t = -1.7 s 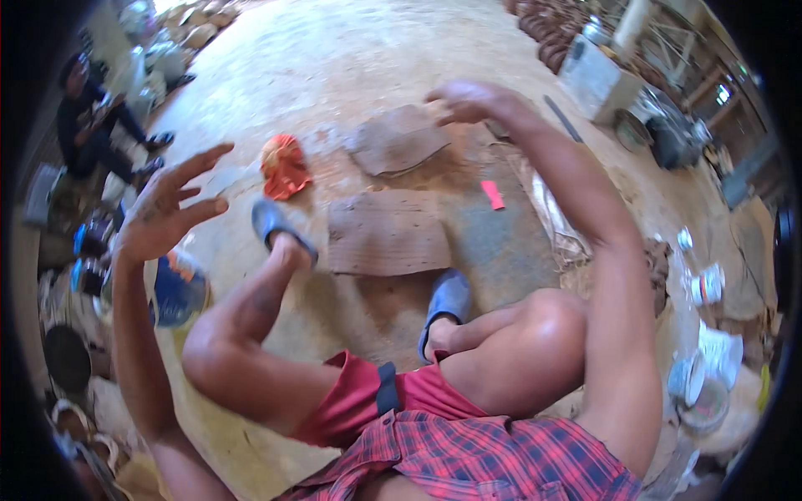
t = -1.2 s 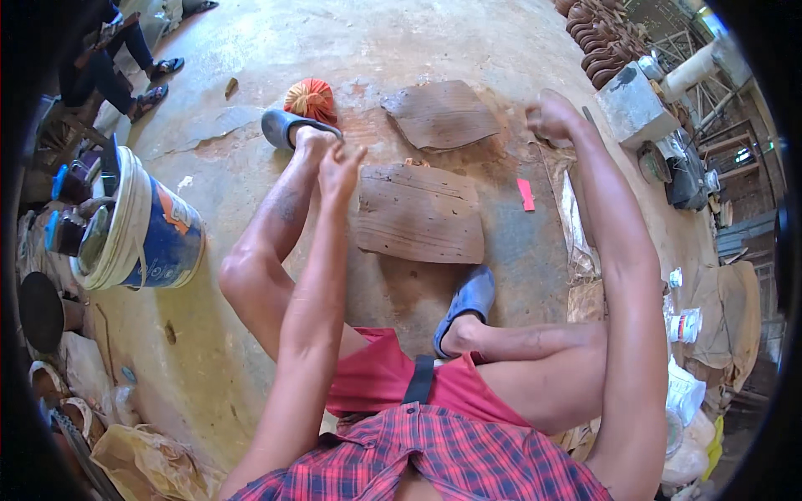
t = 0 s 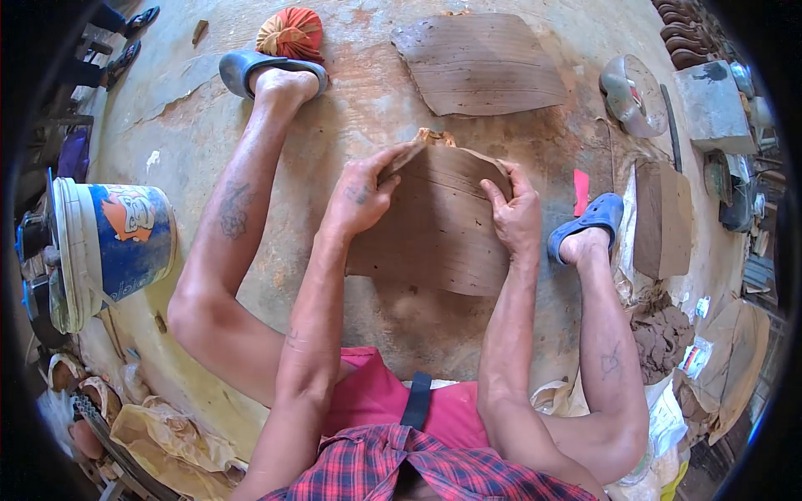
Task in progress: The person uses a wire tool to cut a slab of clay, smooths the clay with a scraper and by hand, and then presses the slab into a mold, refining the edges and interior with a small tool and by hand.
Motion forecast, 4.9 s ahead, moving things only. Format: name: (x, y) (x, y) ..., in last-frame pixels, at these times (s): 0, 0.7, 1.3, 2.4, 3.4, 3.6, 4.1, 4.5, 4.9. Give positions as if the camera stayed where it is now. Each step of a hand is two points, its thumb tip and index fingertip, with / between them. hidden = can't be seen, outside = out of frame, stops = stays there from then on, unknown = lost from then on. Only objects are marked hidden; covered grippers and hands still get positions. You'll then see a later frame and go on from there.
brown clay slab: (432, 223) (431, 206) (432, 206) (467, 219) (463, 225) (469, 219) (449, 221) stops
orange-stained plaster mold: (435, 138) (435, 138) (435, 138) (435, 138) (435, 138) (435, 138) (445, 150) (376, 258) (369, 267)
left hand: (394, 179)/(405, 145) (377, 189)/(358, 152) (371, 195)/(350, 167) (408, 227)/(381, 170) (402, 216)/(376, 168) (384, 199)/(361, 163) (359, 195)/(376, 180) (360, 201)/(372, 186) (366, 204)/(373, 190)
right hand: (485, 182)/(495, 165) (501, 217)/(505, 200) (494, 210)/(504, 185) (441, 214)/(459, 148) (416, 222)/(430, 189) (408, 214)/(417, 193) (362, 212)/(405, 145) (362, 181)/(423, 124) (390, 148)/(451, 115)

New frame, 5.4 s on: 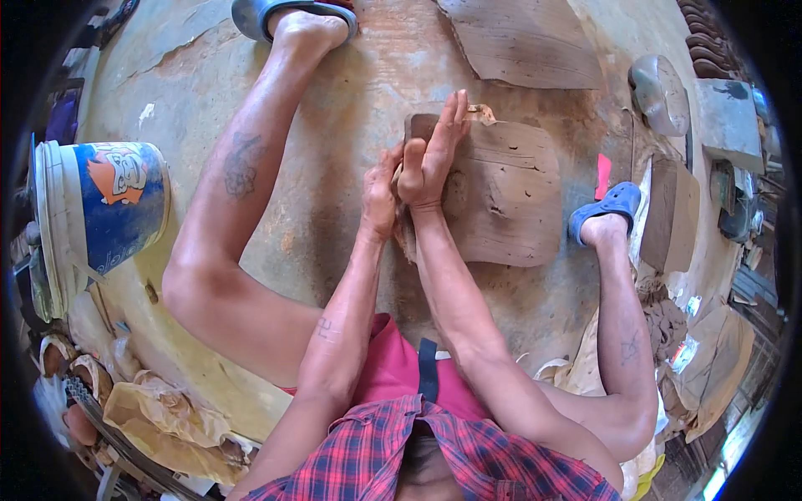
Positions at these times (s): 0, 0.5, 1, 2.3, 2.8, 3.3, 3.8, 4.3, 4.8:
brown clay slab: (479, 192) (474, 189) (466, 189) (482, 185) (488, 179) (492, 175) (490, 179) (484, 186) (486, 192)
orange-stained plaster mold: (479, 114) (473, 112) (471, 110) (506, 112) (439, 198) (433, 195) (434, 208) (514, 111) (507, 113)
left hand: (383, 152)/(405, 143) (375, 142)/(403, 133) (382, 151)/(404, 144) (423, 123)/(414, 102) (430, 111)/(425, 94) (437, 115)/(431, 89) (434, 122)/(432, 95) (420, 139)/(419, 114) (415, 163)/(411, 136)
right hand: (421, 137)/(473, 91) (413, 200)/(423, 128) (465, 233)/(486, 147) (591, 196)/(562, 148) (560, 127)/(508, 117) (542, 117)/(505, 122) (561, 155)/(535, 132) (553, 195)/(547, 166) (552, 201)/(564, 182)

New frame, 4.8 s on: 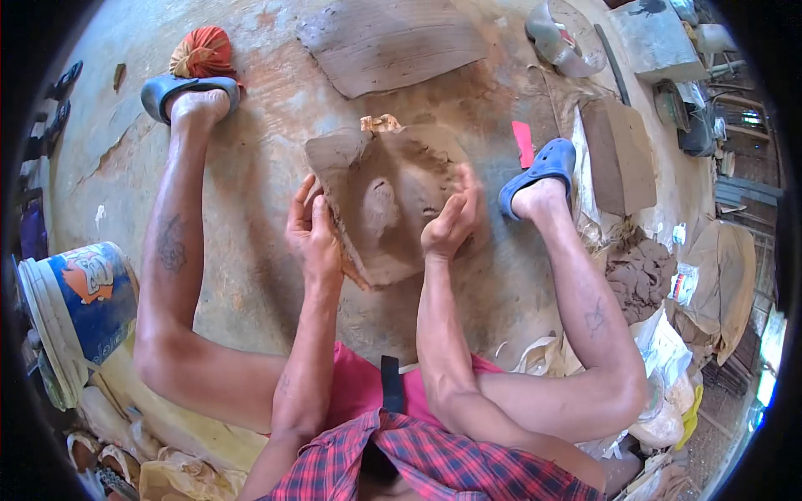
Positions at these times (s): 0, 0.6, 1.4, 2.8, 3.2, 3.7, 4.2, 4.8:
orange-stained plaster mold: (381, 124) (373, 126) (371, 124) (377, 125) (373, 126) (386, 126) (387, 127) (331, 220)
left hand: (320, 199)/(312, 175) (318, 197)/(317, 177) (316, 197)/(315, 179) (321, 198)/(319, 179) (321, 197)/(321, 179) (325, 198)/(325, 181) (323, 189)/(319, 169) (349, 147)/(348, 121)
right hand: (463, 191)/(474, 167) (416, 170)/(448, 151) (453, 216)/(509, 195) (438, 174)/(481, 167) (431, 163)/(481, 151) (405, 159)/(460, 115) (390, 145)/(428, 109) (407, 161)/(405, 132)

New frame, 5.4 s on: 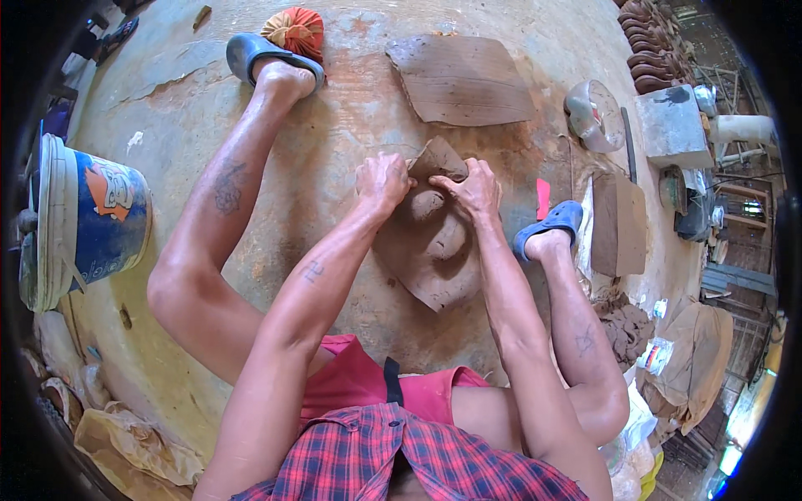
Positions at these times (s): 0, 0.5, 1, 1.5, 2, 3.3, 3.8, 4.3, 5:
orange-stained plaster mold: hidden hidden (407, 168) (399, 168) (397, 167) (407, 163) (394, 172) (384, 180) (378, 204)
left hand: (416, 184)/(394, 174) (417, 188)/(402, 173) (400, 192)/(383, 175) (386, 195)/(372, 184) (391, 191)/(373, 180) (384, 195)/(375, 168) (379, 207)/(366, 183) (378, 218)/(360, 190) (393, 233)/(361, 215)
right hand: (432, 184)/(465, 166) (426, 184)/(461, 137) (413, 184)/(439, 124) (400, 190)/(416, 158) (399, 185)/(412, 158) (434, 184)/(481, 157) (443, 187)/(488, 175) (445, 192)/(476, 180) (454, 196)/(463, 171)

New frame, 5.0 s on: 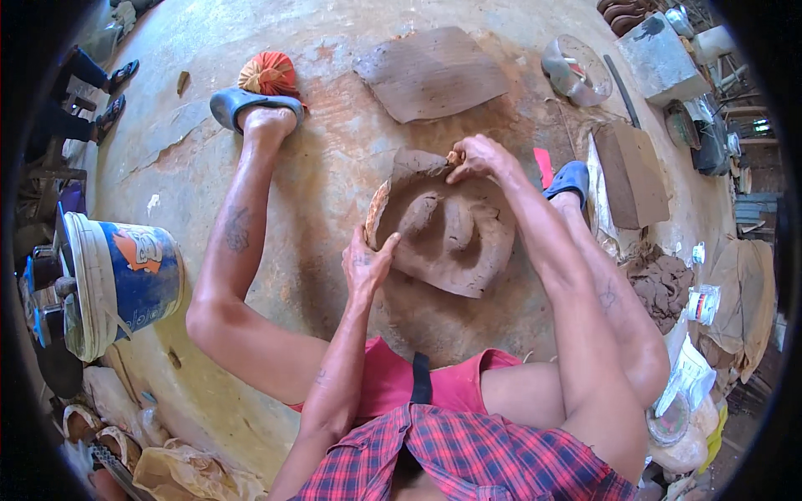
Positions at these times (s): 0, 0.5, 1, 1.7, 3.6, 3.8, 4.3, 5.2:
orange-stained plaster mold: (377, 212) (377, 220) (429, 164) (430, 163) (405, 165) (409, 167) (406, 168) (408, 161)
left hand: (396, 235)/(364, 226) (405, 240)/(373, 243) (407, 232)/(378, 233) (408, 232)/(379, 236) (410, 244)/(389, 250) (412, 246)/(392, 253) (409, 247)/(390, 253) (399, 238)/(382, 242)
right hand: (448, 186)/(452, 160) (454, 184)/(451, 167) (437, 178)/(482, 155) (452, 188)/(504, 169) (491, 216)/(527, 225) (495, 222)/(532, 234) (497, 230)/(527, 244) (486, 239)/(500, 248)

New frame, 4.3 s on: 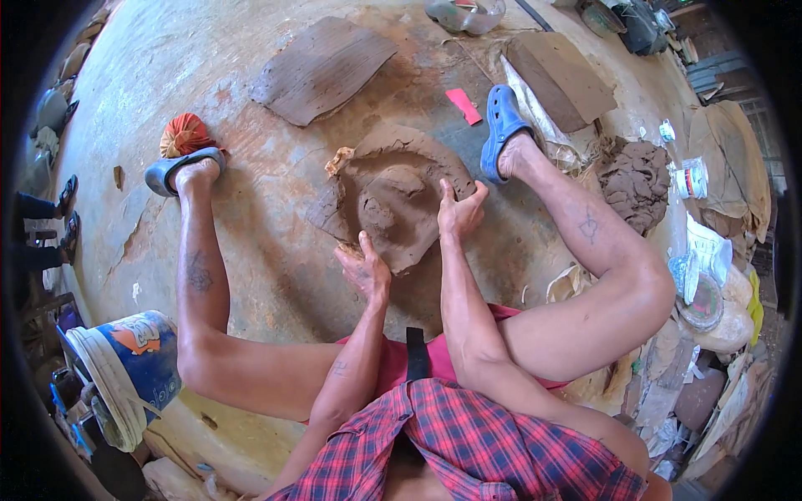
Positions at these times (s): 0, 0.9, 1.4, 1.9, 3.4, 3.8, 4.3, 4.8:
brown clay slab: (393, 198) (388, 197) (382, 187) (386, 190) (384, 197) (380, 203) (375, 204) (381, 200)
orange-stained plaster mold: (340, 160) (339, 154) (347, 138) (368, 133) stops
red plastic scraper: (464, 105) (464, 105) (464, 105) (468, 110) (368, 153) (357, 171) (347, 185) (350, 176)
small clay scrap: hidden hidden hidden hidden hidden (341, 137) (322, 139) (266, 237)
left hand: (363, 232)/(350, 244) (350, 227)/(339, 237) (340, 219)/(320, 215) (334, 198)/(308, 197) (355, 147)/(347, 136) (351, 143)/(347, 135) (335, 141)/(330, 133) (242, 230)/(257, 223)
right hand: (443, 181)/(480, 184) (436, 195)/(456, 197) (478, 162)/(488, 175) (472, 110)/(472, 96) (367, 149)/(368, 145) (358, 164)/(361, 156) (348, 180)/(346, 172) (348, 175)/(345, 169)

